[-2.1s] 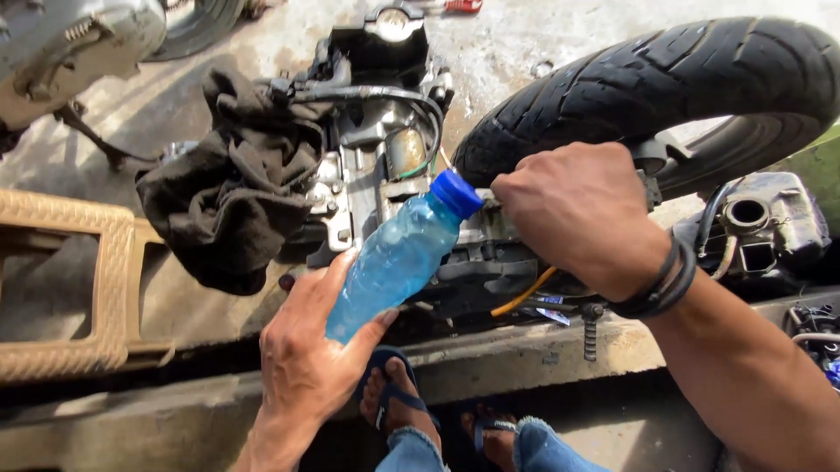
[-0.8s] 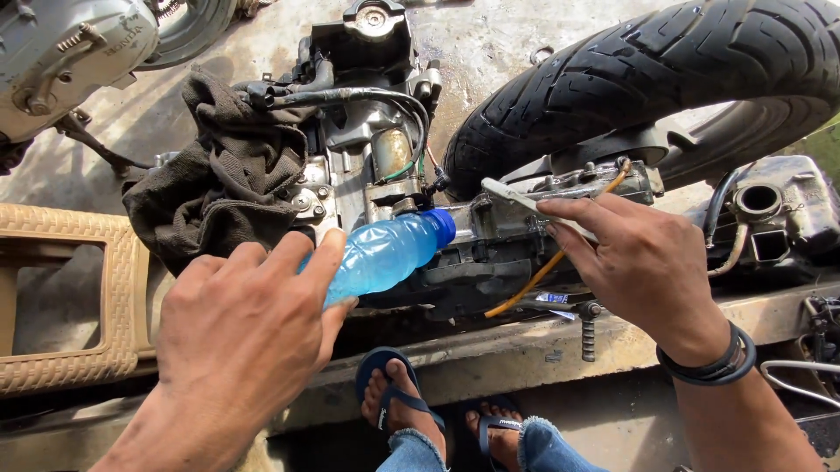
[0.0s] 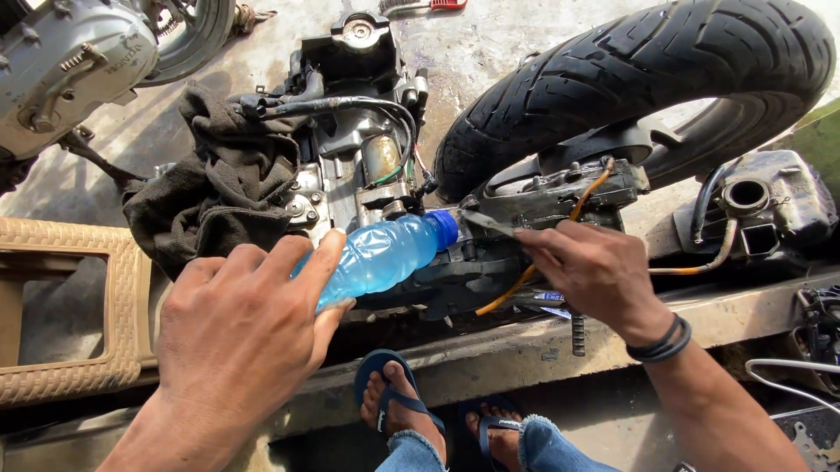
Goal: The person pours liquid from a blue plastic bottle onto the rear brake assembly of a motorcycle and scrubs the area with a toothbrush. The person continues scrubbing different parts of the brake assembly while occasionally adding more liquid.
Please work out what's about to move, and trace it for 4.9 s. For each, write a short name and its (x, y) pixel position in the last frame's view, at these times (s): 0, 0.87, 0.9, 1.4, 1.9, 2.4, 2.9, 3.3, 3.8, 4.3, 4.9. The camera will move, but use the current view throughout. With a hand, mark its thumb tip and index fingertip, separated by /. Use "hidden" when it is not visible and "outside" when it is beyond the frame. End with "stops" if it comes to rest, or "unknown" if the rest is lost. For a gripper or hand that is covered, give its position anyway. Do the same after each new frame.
blue plastic bottle: (374, 258) (381, 249) (381, 247) (355, 251) (334, 271) (337, 256) (87, 374) outside outside (223, 420) (409, 263)
white toothbrush: (509, 232) (525, 230) (521, 229) (480, 235) (465, 216) (460, 219) (477, 212) (476, 210) (546, 219) (548, 243) (527, 217)
left hand: (342, 310)/(331, 237) (336, 277)/(347, 223) (333, 273)/(347, 224) (323, 299)/(315, 222) (319, 324)/(289, 254) (321, 312)/(280, 238) (103, 450)/(86, 367) outside outside (302, 468)/(251, 388) (464, 323)/(426, 263)
right hand: (530, 251)/(523, 234) (540, 248)/(534, 231) (539, 249)/(535, 233) (497, 252)/(495, 242) (478, 231)/(485, 235) (468, 230)/(487, 240) (493, 233)/(498, 213) (500, 232)/(498, 207) (566, 241)/(566, 214) (566, 259)/(558, 243) (538, 236)/(539, 229)

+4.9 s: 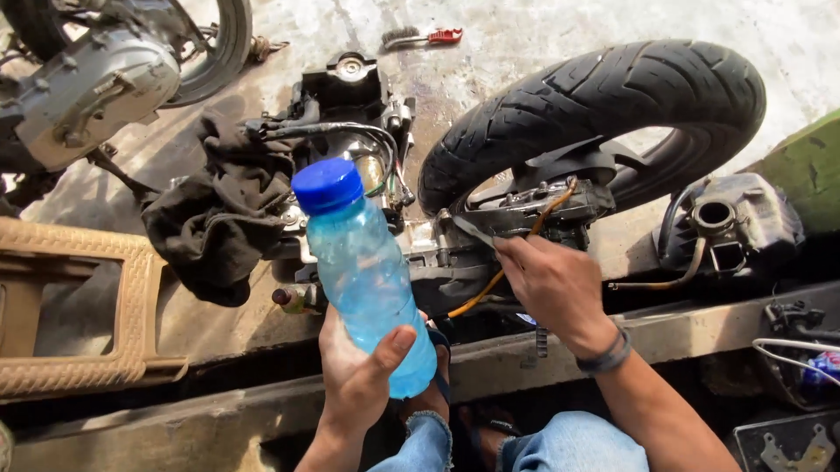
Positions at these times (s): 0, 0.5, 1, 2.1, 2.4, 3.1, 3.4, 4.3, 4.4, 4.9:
blue plastic bottle: (366, 278) (354, 309) (360, 309) (361, 310) (364, 312) (365, 314) (367, 317) (404, 263) (411, 260) (443, 257)
white toothbrush: (488, 239) (483, 250) (485, 245) (494, 242) (502, 240) (529, 244) (511, 258) (521, 254) (530, 249) (525, 256)
left hand: (407, 330)/(386, 278) (388, 355)/(369, 304) (391, 352)/(371, 297) (393, 353)/(370, 302) (397, 355)/(371, 299) (395, 357)/(370, 301) (397, 360)/(372, 304) (402, 302)/(354, 248) (403, 298)/(356, 251) (428, 295)/(395, 245)
right hand: (498, 256)/(500, 250) (494, 264)/(493, 249) (498, 260)/(497, 246) (503, 259)/(509, 246) (511, 258)/(518, 247) (532, 269)/(542, 263) (522, 284)/(526, 269) (530, 272)/(534, 264) (540, 271)/(550, 264) (536, 274)/(540, 268)

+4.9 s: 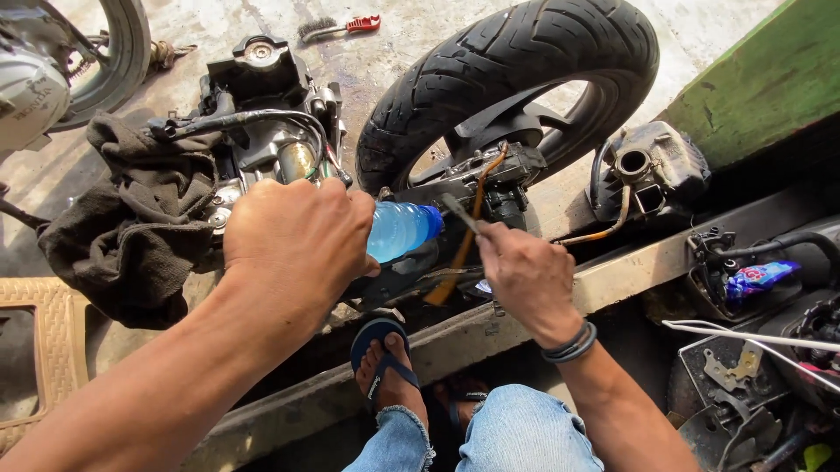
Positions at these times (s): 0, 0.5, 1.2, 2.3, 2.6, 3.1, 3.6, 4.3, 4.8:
blue plastic bottle: (387, 232) (384, 223) (328, 240) (333, 233) (353, 223) (386, 215) (378, 209) (393, 223) (407, 212)
white toothbrush: (470, 223) (465, 225) (436, 207) (446, 211) (453, 214) (530, 219) (528, 199) (507, 199) (521, 195)
left hand: (378, 273)/(335, 228) (369, 267)/(327, 210) (313, 281)/(274, 218) (317, 276)/(281, 218) (340, 263)/(306, 206) (374, 254)/(349, 181) (373, 252)/(351, 177) (384, 261)/(359, 199) (397, 257)/(379, 185)
right hand: (483, 237)/(486, 233) (477, 239)/(481, 238) (447, 221)/(457, 222) (453, 223)/(460, 214) (459, 224)/(471, 225) (547, 232)/(547, 228) (551, 200)/(548, 195) (522, 202)/(521, 197) (535, 188)/(535, 193)

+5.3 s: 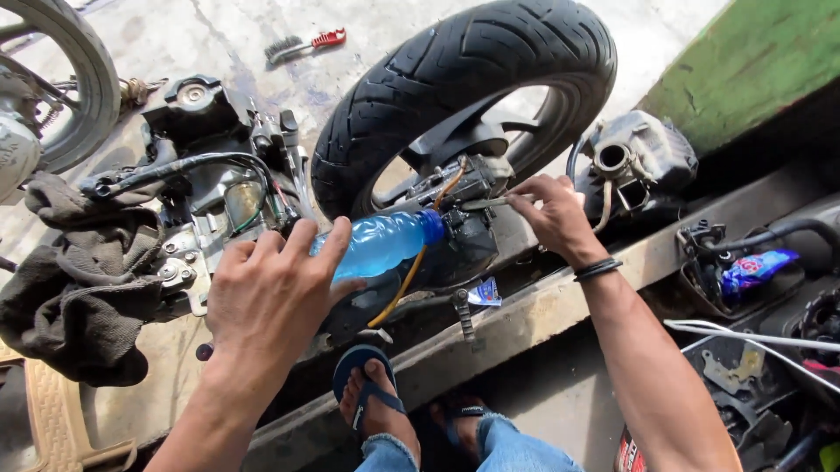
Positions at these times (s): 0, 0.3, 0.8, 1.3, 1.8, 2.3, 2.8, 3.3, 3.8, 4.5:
blue plastic bottle: (367, 245) (368, 249) (367, 243) (365, 251) (360, 258) (357, 266) (333, 280) (270, 292) (304, 302) (395, 341)
white toothbrush: (496, 202) (482, 209) (497, 205) (496, 205) (502, 212) (503, 207) (512, 215) (509, 217) (507, 213) (569, 237)
left hand: (363, 287)/(337, 221) (361, 289)/(337, 224) (372, 286)/(331, 221) (368, 294)/(324, 228) (364, 301)/(315, 236) (362, 313)/(313, 248) (338, 314)/(292, 261) (288, 336)/(224, 278) (322, 340)/(259, 290) (398, 407)/(367, 317)
right hand: (508, 200)/(510, 203) (498, 207)/(504, 210) (508, 199)/(514, 203) (512, 201)/(518, 203) (520, 210)/(520, 215) (521, 203)/(525, 211) (528, 215)/(523, 220) (526, 216)/(525, 219) (524, 213)/(526, 221) (607, 240)/(607, 254)

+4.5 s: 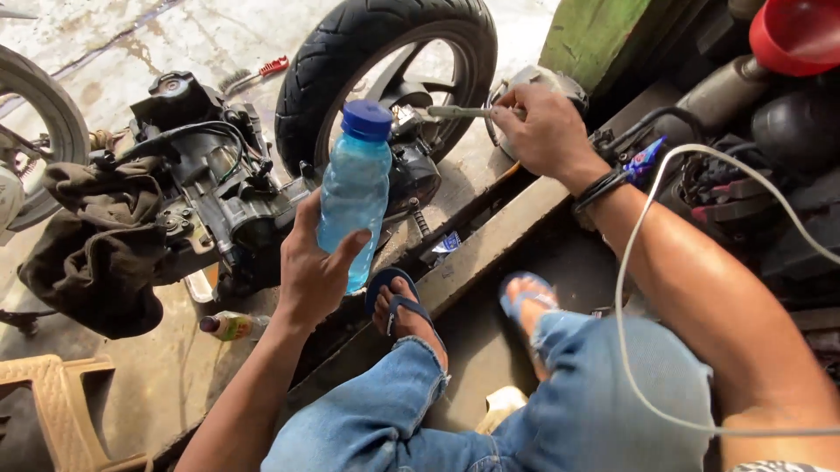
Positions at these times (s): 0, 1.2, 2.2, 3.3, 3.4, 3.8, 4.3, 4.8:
blue plastic bottle: (354, 194) (398, 135) (423, 132) (421, 134) (418, 133) (416, 140) (425, 139) (433, 138)
white toothbrush: (470, 113) (454, 139) (436, 166) (449, 146) (457, 132) (447, 129) (444, 128) (428, 167)
left hand: (364, 232)/(332, 190) (413, 141)/(391, 143) (437, 129)/(427, 145) (436, 129)/(423, 148) (434, 127)/(424, 151) (431, 134)/(417, 153) (432, 129)/(438, 160) (441, 129)/(442, 156)
right hand: (494, 105)/(501, 121) (470, 133)/(470, 141) (449, 168)/(459, 185) (469, 143)/(467, 152) (476, 133)/(477, 133) (465, 118)/(461, 119) (466, 121)/(461, 117) (443, 166)/(439, 176)

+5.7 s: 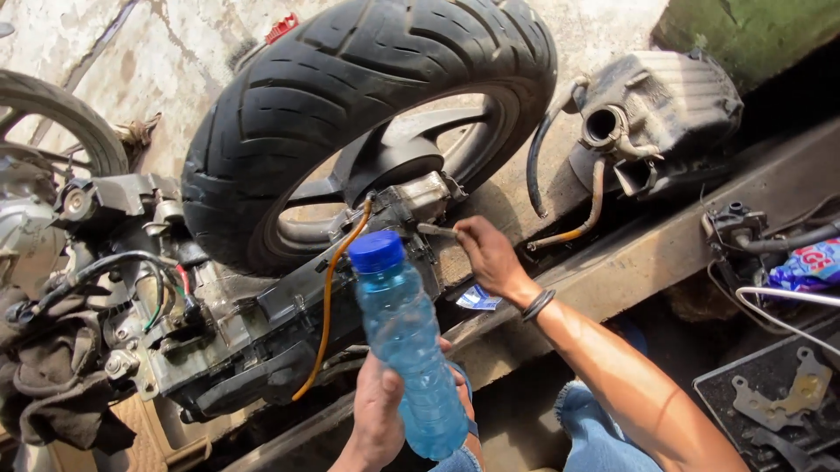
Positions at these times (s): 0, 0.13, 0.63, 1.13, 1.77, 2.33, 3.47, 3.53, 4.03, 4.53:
blue plastic bottle: (407, 346) (410, 354) (404, 356) (395, 351) (398, 354) (403, 357) (387, 361) (385, 363) (384, 368) (394, 373)
white toothbrush: (442, 232) (454, 216) (446, 215) (434, 230) (437, 235) (424, 231) (434, 224) (440, 224) (420, 242) (405, 248)
left hand: (392, 371)/(429, 333) (394, 381)/(432, 340) (383, 381)/(441, 352) (372, 373)/(412, 323) (371, 378)/(419, 333) (383, 385)/(438, 350) (364, 388)/(415, 342) (362, 389)/(411, 341) (361, 396)/(409, 340) (346, 384)/(429, 372)
right hand: (462, 232)/(457, 232) (470, 224)/(465, 228) (465, 220)/(455, 224) (455, 233)/(449, 228) (460, 229)/(452, 232) (448, 229)/(445, 231) (458, 222)/(454, 222) (469, 221)/(465, 221) (447, 234)/(448, 230) (436, 241)/(438, 234)

